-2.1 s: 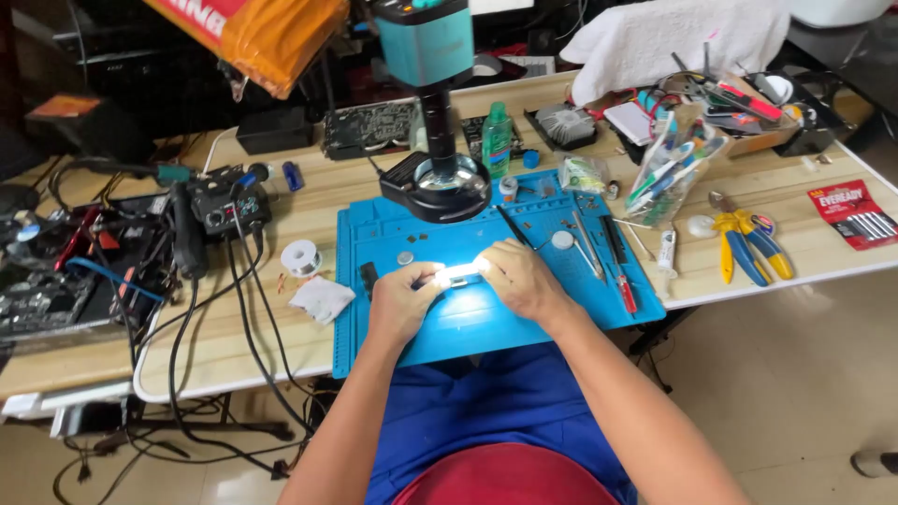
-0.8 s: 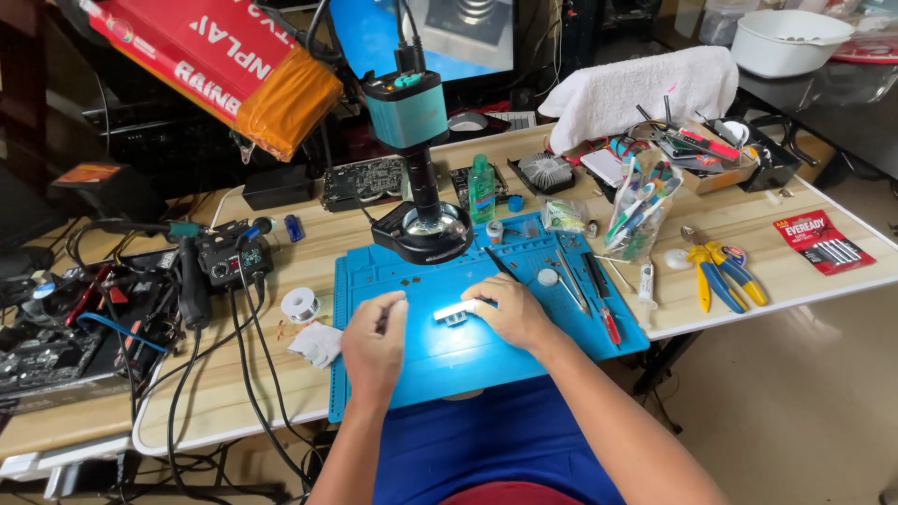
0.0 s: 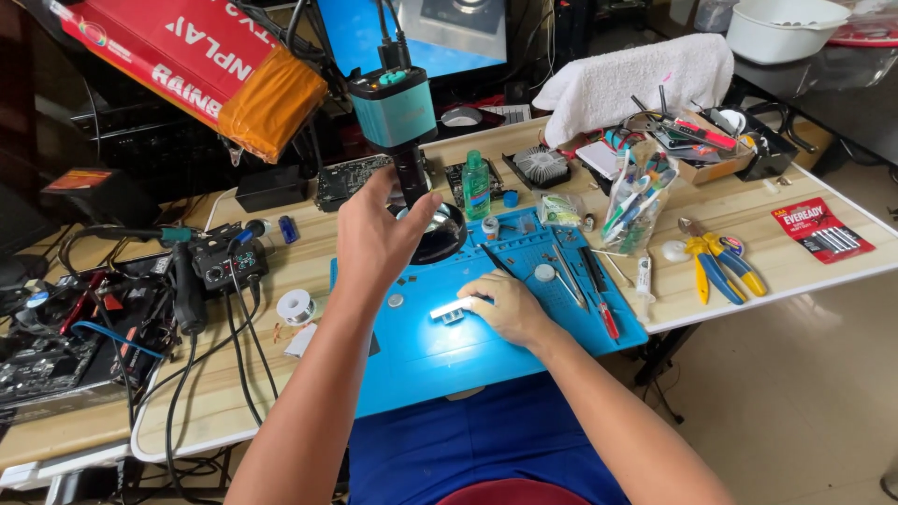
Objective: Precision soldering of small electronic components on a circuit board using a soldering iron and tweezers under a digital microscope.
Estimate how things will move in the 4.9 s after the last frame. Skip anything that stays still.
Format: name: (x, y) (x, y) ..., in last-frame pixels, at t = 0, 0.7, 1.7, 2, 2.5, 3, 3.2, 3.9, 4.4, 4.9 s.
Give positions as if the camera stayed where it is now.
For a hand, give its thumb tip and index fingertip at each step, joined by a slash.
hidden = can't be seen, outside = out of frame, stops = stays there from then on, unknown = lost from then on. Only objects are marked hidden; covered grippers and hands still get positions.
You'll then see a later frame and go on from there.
left hand: (439, 194)/(408, 169) (431, 197)/(402, 176) (436, 197)/(413, 177) (425, 201)/(380, 171) (428, 333)/(426, 302) (431, 324)/(433, 305) (432, 323)/(433, 307) (439, 320)/(437, 313) stops
right hand: (468, 302)/(459, 301) (470, 302)/(460, 300) (470, 303)/(461, 300) (470, 304)/(460, 301) (472, 302)/(460, 299) (468, 301)/(458, 300) (468, 301)/(460, 301) (469, 299)/(457, 298) (470, 298)/(456, 294) (532, 271)/(521, 264)

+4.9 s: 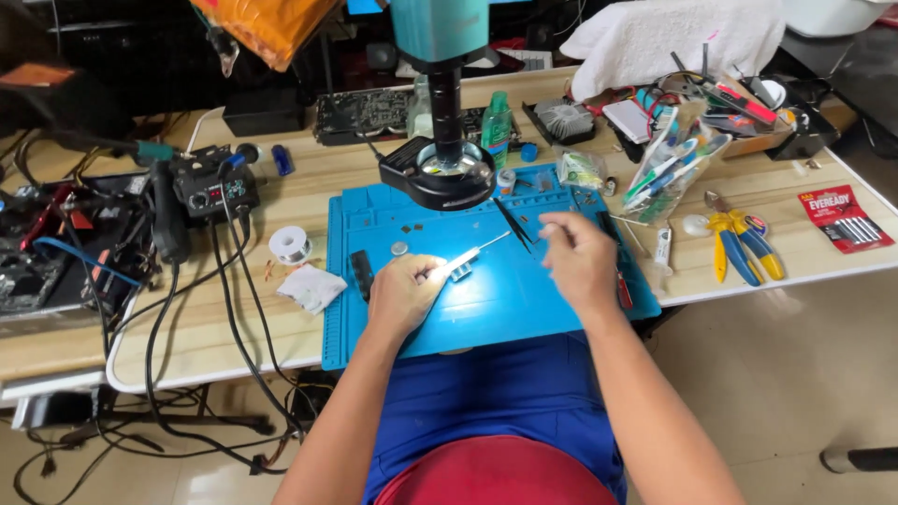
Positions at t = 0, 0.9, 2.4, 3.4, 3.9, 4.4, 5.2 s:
black tweezers: (512, 224) (507, 223) (497, 278) (489, 278) (490, 277) (489, 276) (498, 270)
right hand: (552, 232)/(541, 223) (523, 241)/(529, 239) (481, 282)/(482, 281) (478, 285)/(480, 284) (479, 284)/(481, 281) (479, 283)/(480, 280) (477, 278)/(480, 273)

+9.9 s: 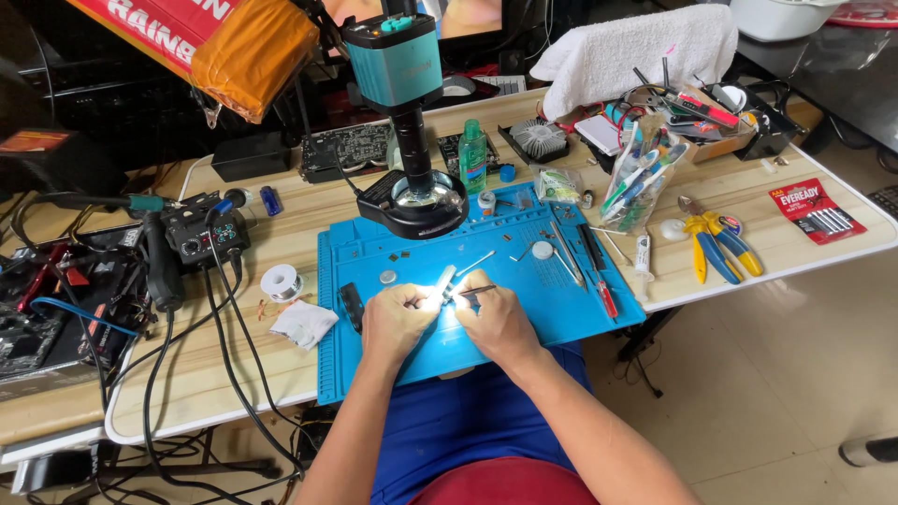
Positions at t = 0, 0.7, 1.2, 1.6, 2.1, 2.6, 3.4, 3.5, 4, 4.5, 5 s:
black tweezers: (474, 292) (475, 292) (475, 291) (480, 287) (480, 287) (479, 289) (479, 291) (479, 291) (521, 243) (520, 257) (520, 257)
left hand: (434, 308)/(427, 312) (434, 306)/(429, 311) (434, 307)/(428, 311) (434, 305)/(427, 312) (433, 309)/(425, 315) (428, 311)/(421, 316) (431, 306)/(421, 316) (431, 306)/(422, 313) (436, 306)/(433, 293) stops
right hand: (467, 303)/(469, 301) (466, 304)/(468, 301) (466, 304)/(468, 300) (469, 302)/(469, 296) (470, 303)/(469, 297) (471, 306)/(470, 299) (468, 305)/(469, 299) (469, 306)/(469, 299) (523, 271)/(532, 256) (470, 294)/(468, 295) (468, 304)/(471, 298)

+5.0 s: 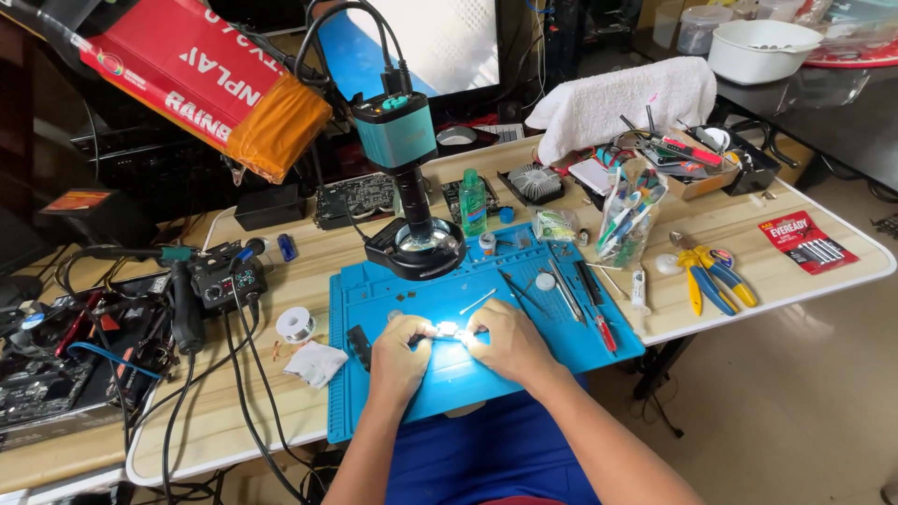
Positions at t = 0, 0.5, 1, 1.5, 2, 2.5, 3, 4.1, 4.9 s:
left hand: (427, 342)/(437, 334) (430, 341)/(437, 337) (384, 306)/(381, 297) (438, 224)/(395, 196) (434, 220)/(402, 200) (432, 220)/(401, 202) (433, 219)/(403, 201) (433, 221)/(405, 202) (417, 340)/(417, 327)

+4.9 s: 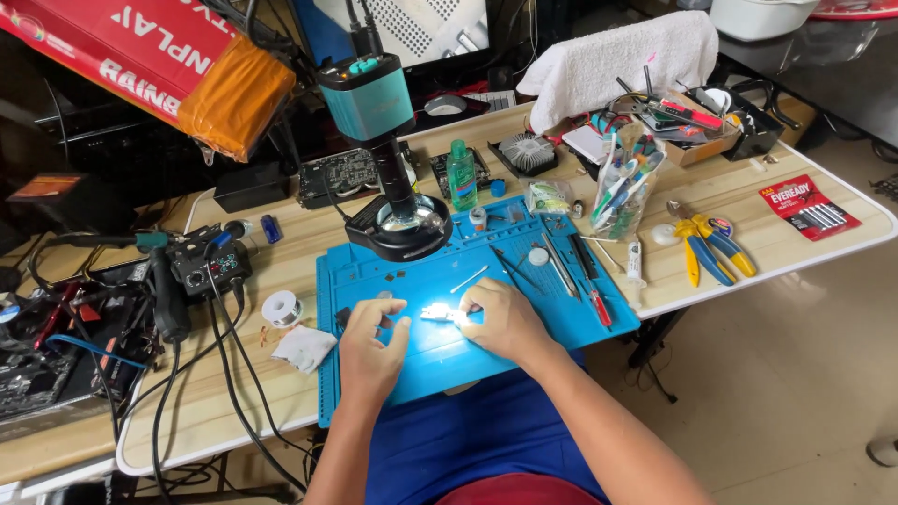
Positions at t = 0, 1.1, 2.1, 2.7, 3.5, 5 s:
left hand: (404, 320)/(404, 307) (419, 327)/(415, 306) (422, 315)/(416, 310) (423, 319)/(418, 306) (432, 320)/(425, 312) (434, 329)/(426, 327)
right hand: (469, 323)/(471, 317) (468, 321)/(470, 317) (462, 306)/(466, 309) (463, 299)/(468, 309) (463, 294)/(482, 311) (395, 226)/(423, 170)

